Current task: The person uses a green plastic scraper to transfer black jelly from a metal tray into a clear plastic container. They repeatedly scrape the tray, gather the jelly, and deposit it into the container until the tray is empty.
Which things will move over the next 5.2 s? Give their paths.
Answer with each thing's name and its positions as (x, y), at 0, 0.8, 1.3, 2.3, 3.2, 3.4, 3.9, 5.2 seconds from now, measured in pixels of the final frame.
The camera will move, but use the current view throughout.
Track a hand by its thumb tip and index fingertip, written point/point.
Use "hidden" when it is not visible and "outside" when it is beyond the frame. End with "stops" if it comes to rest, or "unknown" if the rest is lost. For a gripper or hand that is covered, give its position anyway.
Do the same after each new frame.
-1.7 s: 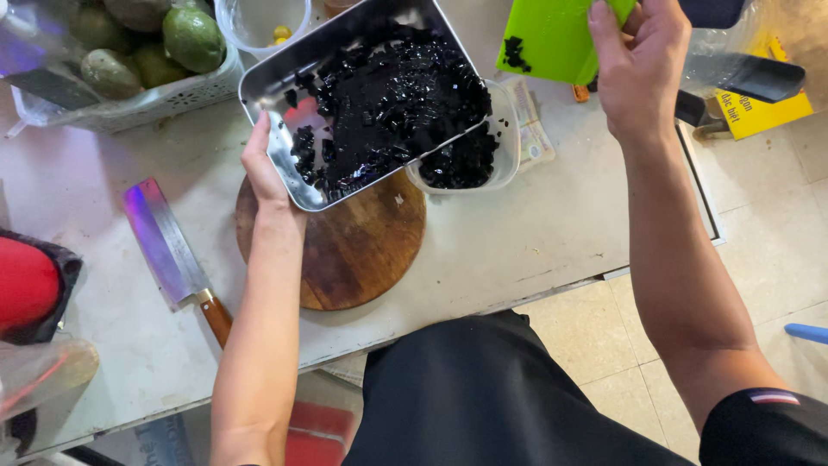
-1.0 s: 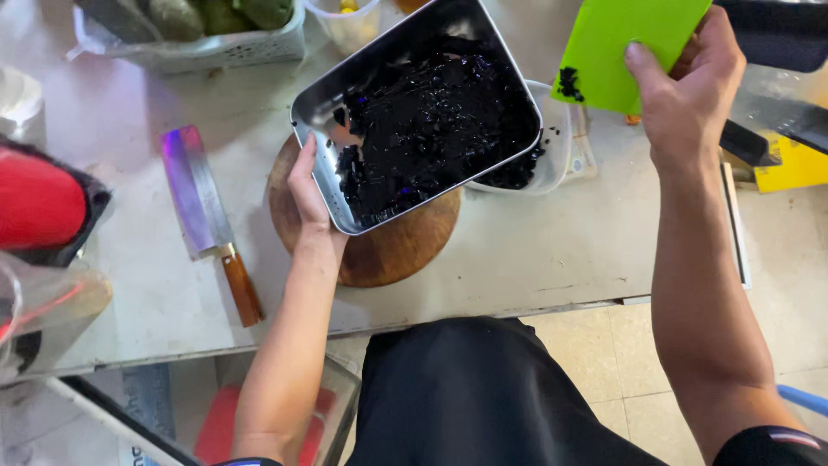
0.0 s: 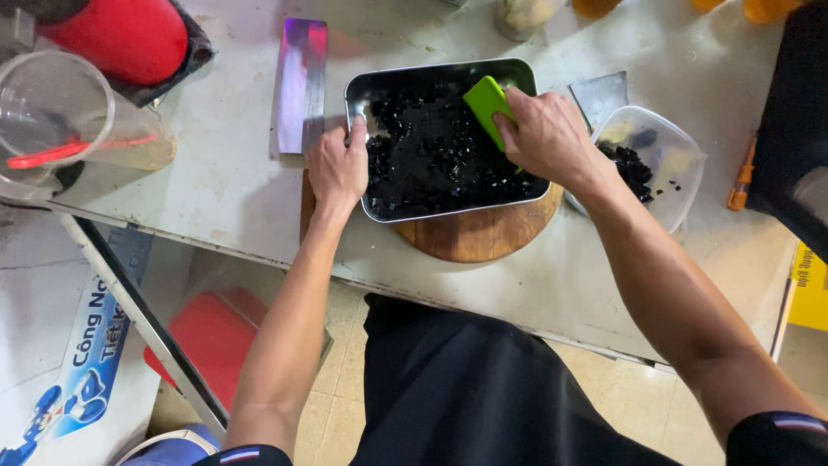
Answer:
rectangular metal tray: (446, 140) (446, 139) (459, 137) (461, 138) (477, 123) (479, 124) (484, 123) (451, 124)
green plastic scraper: (494, 114) (443, 127) (419, 148) (453, 106) (421, 118) (414, 117) (476, 83) (575, 61)
chopped black jelly: (440, 153) (428, 153) (441, 139) (439, 151) (485, 113) (491, 111) (456, 135) (449, 128)
left hand: (361, 116)/(354, 148) (349, 110)/(361, 147) (352, 107)/(369, 144) (357, 109)/(371, 149) (377, 127)/(378, 116) (379, 128)/(376, 110) (383, 126)/(380, 108) (376, 164)/(359, 142)
right hand: (497, 117)/(514, 113) (448, 140)/(469, 138) (435, 160)/(451, 154) (458, 110)/(475, 109) (430, 133)/(446, 136) (418, 134)/(432, 138) (480, 98)/(496, 98) (597, 43)/(589, 40)

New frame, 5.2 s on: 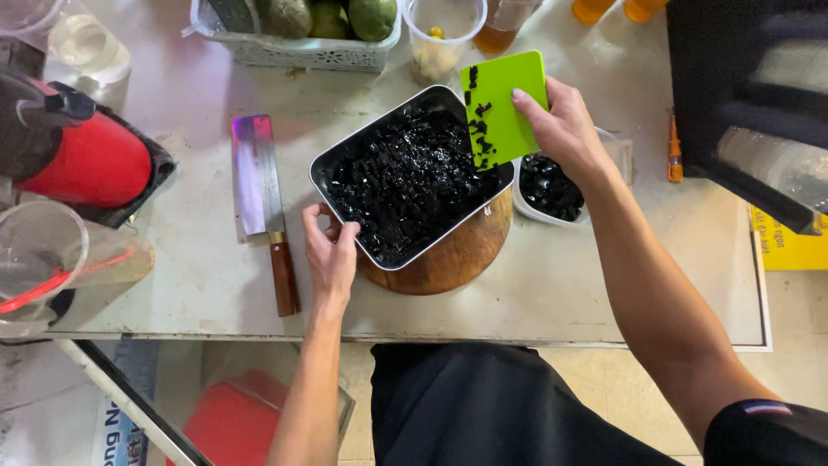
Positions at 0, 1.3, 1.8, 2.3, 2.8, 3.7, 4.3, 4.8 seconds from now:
rectangular metal tray: (413, 177) (390, 168) (397, 164) (399, 166) (398, 168) (465, 129) (459, 127) (458, 126)
green plastic scraper: (505, 109) (427, 197) (417, 209) (382, 231) (472, 128) (550, 150) (532, 158) (564, 120)
chopped black jelly: (411, 181) (385, 175) (388, 171) (389, 165) (390, 175) (468, 149) (464, 152) (475, 156)
left hand: (351, 225)/(333, 207) (301, 170)/(312, 164) (301, 165)/(317, 160) (296, 166)/(324, 161) (307, 163)/(316, 155) (396, 93)/(388, 83) (388, 93)/(382, 84) (386, 90)/(381, 80)
right hand: (518, 93)/(513, 90) (451, 196)/(458, 187) (435, 204)/(441, 200) (406, 249)/(412, 219) (491, 125)/(483, 111) (569, 159)/(565, 143) (552, 166)/(545, 153) (583, 128)/(582, 119)

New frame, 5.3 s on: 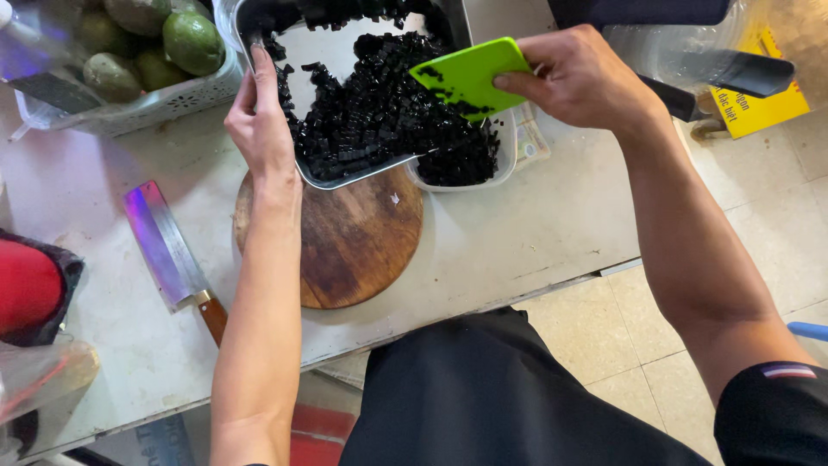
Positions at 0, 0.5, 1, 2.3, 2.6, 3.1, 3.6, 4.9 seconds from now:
rectangular metal tray: (358, 75) (366, 74) (368, 68) (372, 69) (363, 71) (368, 79) (364, 94) (373, 145)
green plastic scraper: (475, 78) (474, 106) (463, 85) (456, 46) (458, 86) (455, 54) (470, 93) (458, 170)
chopped black jelly: (382, 106) (388, 106) (392, 108) (395, 116) (386, 124) (395, 128) (394, 145) (399, 192)
left hand: (256, 54)/(267, 44) (265, 51)/(271, 42) (267, 44)/(267, 38) (273, 48)/(269, 36) (266, 51)/(260, 35) (274, 52)/(269, 38) (276, 68)/(273, 52) (290, 113)/(292, 102)
right hand: (496, 81)/(492, 62) (506, 110)/(496, 97) (484, 92)/(482, 80) (478, 53)/(477, 43) (477, 93)/(472, 79) (472, 63)/(476, 52) (493, 98)/(493, 86) (481, 174)/(474, 158)

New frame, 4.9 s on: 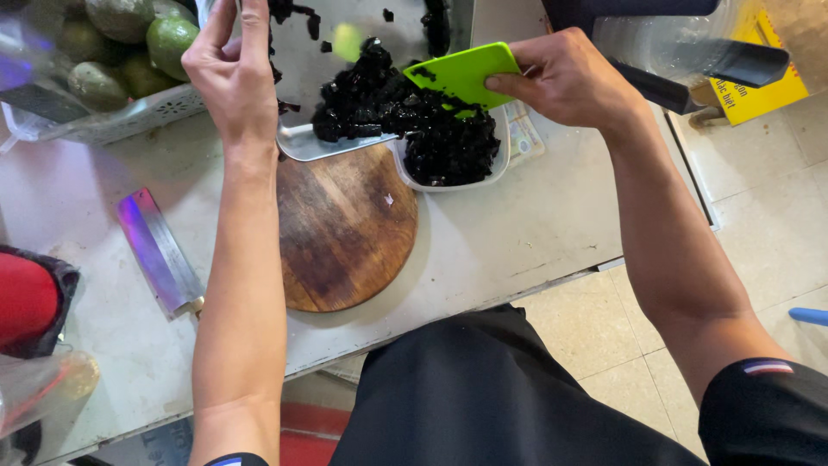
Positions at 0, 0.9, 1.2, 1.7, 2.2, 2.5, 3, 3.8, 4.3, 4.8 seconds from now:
rectangular metal tray: (362, 41) (372, 78) (365, 50) (355, 3) (358, 4) (384, 1) outside (386, 0) (396, 16) (402, 29)
green plastic scraper: (466, 76) (483, 60) (455, 75) (436, 13) (467, 22) (450, 45) outside outside outside (343, 39)
chopped black jelly: (395, 104) (420, 137) (408, 120) (403, 83) (408, 92) (426, 101) (434, 97) (430, 106) (434, 116) (428, 124)
left hand: outside (258, 31)/(277, 31) (240, 2)/outside outside outside/(205, 7) outside outside outside outside outside
right hand: (493, 83)/(486, 62) (507, 74)/(500, 57) (482, 84)/(474, 64) (467, 22)/(462, 2) (500, 31)/(495, 11) (481, 57)/(475, 40) outside outside outside (381, 41)/(366, 22)

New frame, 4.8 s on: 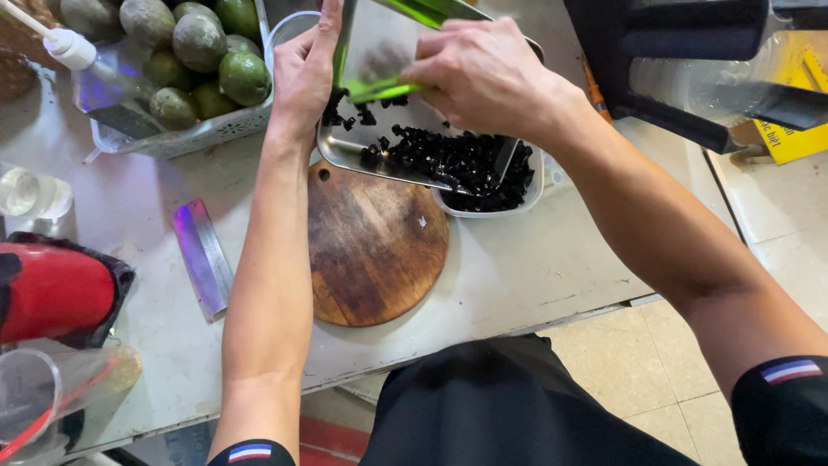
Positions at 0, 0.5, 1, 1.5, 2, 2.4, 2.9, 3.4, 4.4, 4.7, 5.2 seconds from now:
rectangular metal tray: (431, 88) (427, 99) (425, 97) (427, 109) (433, 103) (433, 95) hidden hidden (431, 59) (430, 56) (421, 58)
green plastic scraper: (386, 88) (417, 39) (375, 68) (366, 107) (409, 104) (450, 89) (463, 129) (477, 101) (544, 32) (553, 51) (508, 68)
chopped black jelly: (450, 155) (446, 163) (445, 161) (434, 163) (442, 162) (453, 153) (475, 163) (473, 158) (483, 136) (487, 133) (473, 136)
left hand: (331, 5)/(350, 63) (333, 15)/(340, 72) (335, 14)/(348, 66) (353, 25)/(360, 49) (363, 23)/(338, 62) (362, 20)/(330, 64) unknown
right hand: (413, 89)/(403, 77) (426, 37)/(432, 31) (407, 58)/(389, 55) (401, 104)/(375, 107) (419, 119)/(416, 101) (467, 105)/(460, 82) (486, 126)/(467, 112) (512, 102)/(480, 97) (543, 37)/(545, 34) (554, 68)/(553, 64) (519, 86)/(521, 70)

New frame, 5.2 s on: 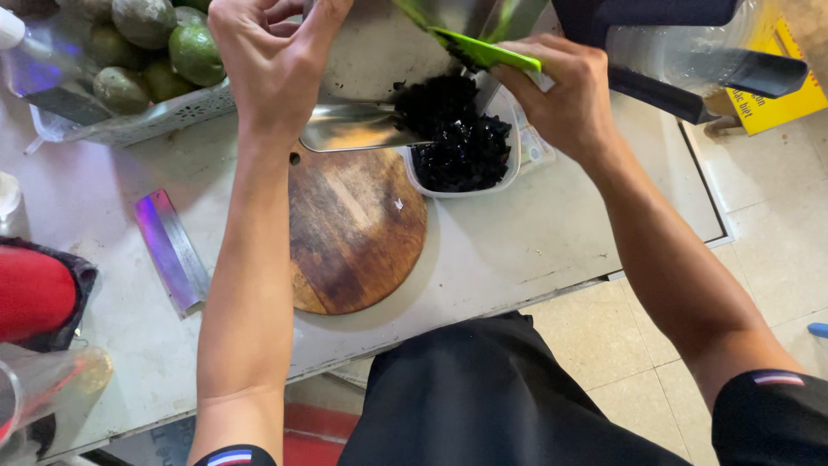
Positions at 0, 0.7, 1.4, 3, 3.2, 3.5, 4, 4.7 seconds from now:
rectangular metal tray: (395, 41) (409, 41) (388, 51) (366, 43) (318, 42) (243, 89) (269, 189) (266, 163)
green plastic scraper: (485, 52) (441, 116) (494, 96) (505, 67) (502, 77) (511, 75) (504, 93) (514, 80)
chopped black jelly: (453, 127) (452, 151) stops
left hand: outside/(333, 27) outside/(348, 21) (351, 4)/(327, 19) (331, 8)/(306, 11) outside (115, 96)/(154, 106) (177, 197)/(182, 216) (415, 117)/(414, 74)
right hand: (497, 72)/(498, 55) (459, 121)/(456, 103) (504, 103)/(506, 93) (510, 79)/(512, 72) (506, 82)/(510, 76) (517, 72)/(515, 77) (529, 67)/(516, 80) (538, 53)/(539, 70)

